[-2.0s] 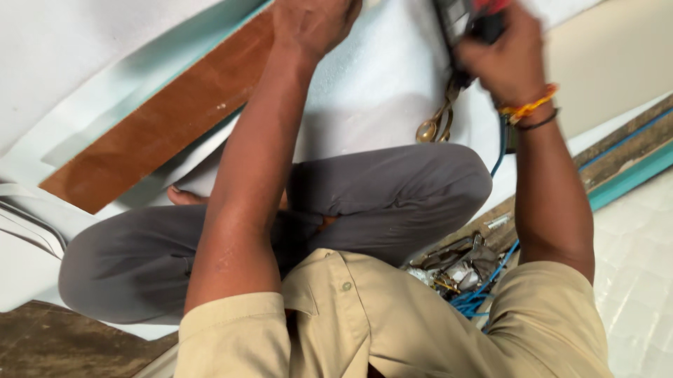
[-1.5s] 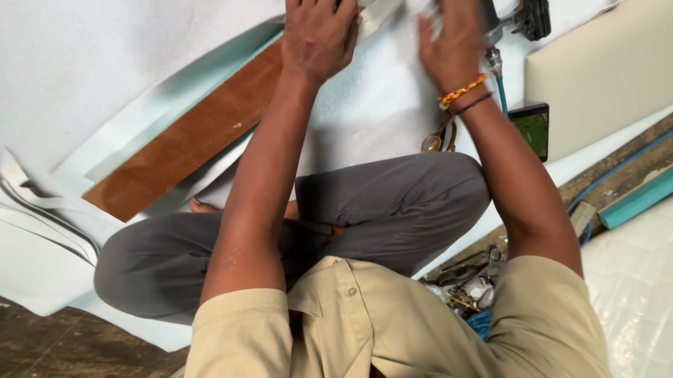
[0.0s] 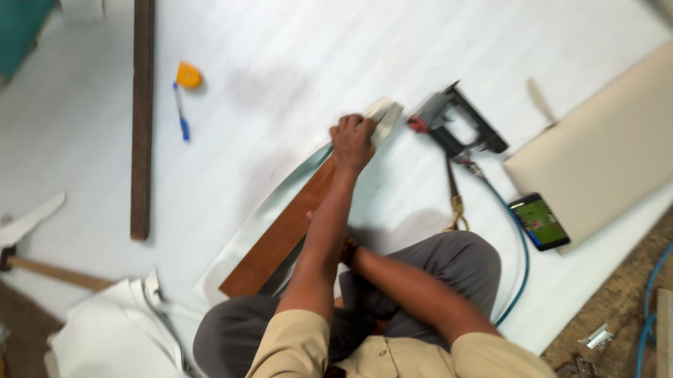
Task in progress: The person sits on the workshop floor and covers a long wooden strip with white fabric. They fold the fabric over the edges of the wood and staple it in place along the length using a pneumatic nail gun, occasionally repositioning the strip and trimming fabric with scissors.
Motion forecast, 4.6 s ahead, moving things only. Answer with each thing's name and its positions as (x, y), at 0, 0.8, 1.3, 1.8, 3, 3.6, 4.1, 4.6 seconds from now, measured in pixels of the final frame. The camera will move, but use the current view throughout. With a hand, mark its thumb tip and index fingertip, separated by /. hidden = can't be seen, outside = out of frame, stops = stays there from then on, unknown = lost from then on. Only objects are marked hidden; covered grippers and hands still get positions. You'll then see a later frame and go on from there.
grey and red pneumatic staple gun: (455, 124) (455, 124) (455, 124) hidden hidden hidden (447, 130) (359, 238)
wooden strip with white fabric cover: (298, 210) (355, 125) (345, 143) (340, 168) (335, 188) (337, 185) (340, 161) (340, 158)
left hand: (367, 134)/(373, 123) (309, 226)/(323, 186) (317, 218)/(326, 181) (326, 203)/(339, 181) (345, 222)/(341, 181) (325, 214)/(343, 179) (336, 209)/(351, 174) (341, 196)/(355, 171)
right hand: (310, 234)/(313, 228) (344, 120)/(359, 123) (338, 223)/(340, 227) (344, 229)/(350, 238) (332, 232)/(334, 231) (407, 181)/(415, 176) (458, 146)/(472, 129) (400, 235)/(384, 216)

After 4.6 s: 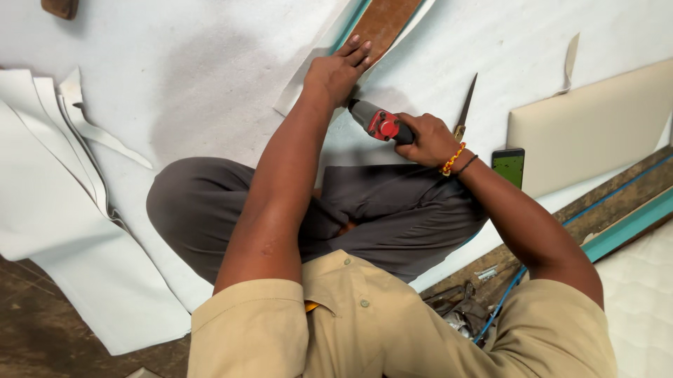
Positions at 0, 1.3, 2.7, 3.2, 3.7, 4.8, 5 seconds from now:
grey and red pneumatic staple gun: (385, 124) (396, 113) (657, 37) (426, 52) (446, 89) (486, 87) (496, 53)
wooden strip with white fabric cover: (384, 23) (386, 17) outside outside stops
left hand: (341, 82)/(369, 58) (329, 73)/(367, 59) (364, 86)/(374, 45) (359, 83)/(375, 112) (386, 160)/(406, 150) (378, 206)/(379, 203) (365, 153)/(366, 138)
right hand: (399, 145)/(391, 119) (408, 139)/(403, 115) (618, 86)/(627, 52) (448, 90)/(436, 50) (465, 102)/(457, 66) (509, 84)/(505, 50) (502, 70)/(497, 54)

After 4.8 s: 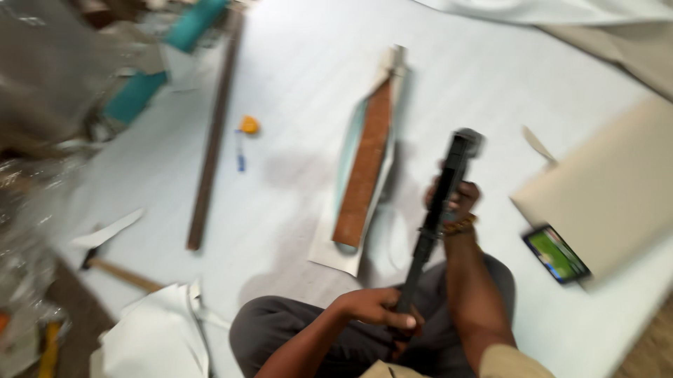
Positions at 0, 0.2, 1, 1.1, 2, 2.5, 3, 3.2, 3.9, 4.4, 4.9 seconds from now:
grey and red pneumatic staple gun: (447, 194) (445, 172) (364, 217) (360, 219) (370, 225) (377, 229) (373, 226) (373, 226) (368, 224) (358, 216) (358, 213)
brass-handled scissors: (459, 215) (459, 215) (459, 215) (459, 215) (459, 215) (459, 215) (459, 215) (459, 215) (459, 215) (467, 225) (436, 192)
left hand: (411, 319)/(419, 318) (385, 275)/(389, 263) (379, 246)/(371, 219) (378, 247)/(366, 217) (383, 262)/(375, 227) (385, 267)/(379, 231) (384, 268)/(377, 231) (384, 268)/(377, 230) (381, 257)/(367, 231) (372, 246)/(367, 223) (371, 241)/(364, 219)
right hand: (464, 185)/(443, 169) (457, 179)/(444, 172) (366, 208)/(354, 210) (373, 202)/(367, 200) (391, 196)/(370, 200) (400, 204)/(379, 205) (402, 198)/(381, 198) (403, 196)/(380, 198) (473, 203)/(478, 199) (468, 223)/(482, 219) (503, 165)/(509, 155)

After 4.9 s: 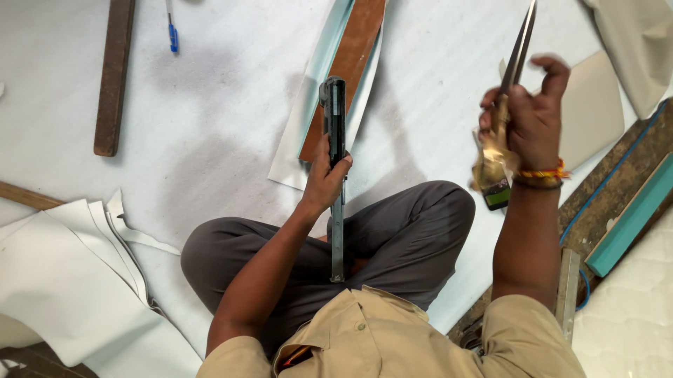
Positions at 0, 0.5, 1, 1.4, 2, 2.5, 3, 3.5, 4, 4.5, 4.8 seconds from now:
brass-handled scissors: (504, 105) (449, 158) (489, 167) (411, 201) (395, 184) (408, 174) (411, 173) (410, 168) (405, 164) (402, 185) (397, 189)
right hand: (515, 90)/(521, 79) (448, 144)/(435, 144) (501, 143)/(488, 147) (397, 162)/(398, 143) (373, 154)/(374, 136) (372, 148)/(373, 130) (370, 149)/(372, 129) (371, 142)/(373, 123) (369, 140)/(371, 120) (368, 160)/(370, 140) (365, 167)/(367, 146)

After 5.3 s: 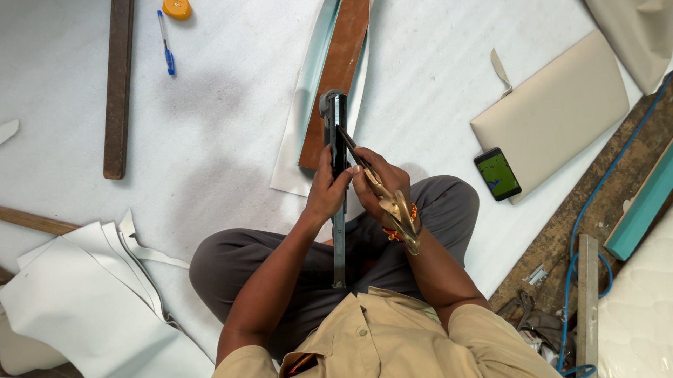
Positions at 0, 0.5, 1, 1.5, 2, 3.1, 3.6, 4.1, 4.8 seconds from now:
grey and red pneumatic staple gun: (336, 139) (336, 138) (329, 136) (327, 130) (323, 135) (353, 131) (355, 129) (347, 130) (360, 121)
brass-handled scissors: (379, 187) (411, 194) (451, 113) (426, 124) (441, 120) stops
left hand: (353, 168)/(340, 142) (349, 169)/(337, 142) (352, 171)/(336, 135) (336, 146)/(333, 152) (350, 161)/(335, 150) (355, 169)/(338, 167) (341, 157)/(340, 160) (339, 177)/(324, 176) (349, 164)/(331, 167)
right hand: (356, 167)/(357, 147) (385, 167)/(385, 152) (444, 87)/(440, 84) (428, 107)/(417, 103) (338, 162)/(353, 88) (354, 93)/(364, 83) (359, 89)/(370, 82) (351, 85)/(364, 81) (385, 79)/(389, 77)

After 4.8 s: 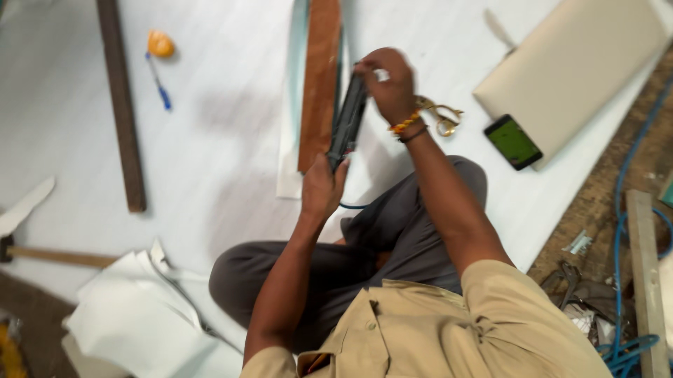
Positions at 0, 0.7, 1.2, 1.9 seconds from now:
grey and red pneumatic staple gun: (348, 118) (389, 87) (406, 83) (408, 95)
wooden strip with white fabric cover: (320, 73) (320, 73) (321, 58) (327, 75)
left hand: (346, 161)/(330, 167) (316, 161)/(307, 133) (328, 150)/(317, 114) (325, 136)/(323, 115)
right hand: (366, 69)/(370, 66) (397, 58)/(401, 69) (411, 51)/(413, 71) (334, 175)/(345, 173)

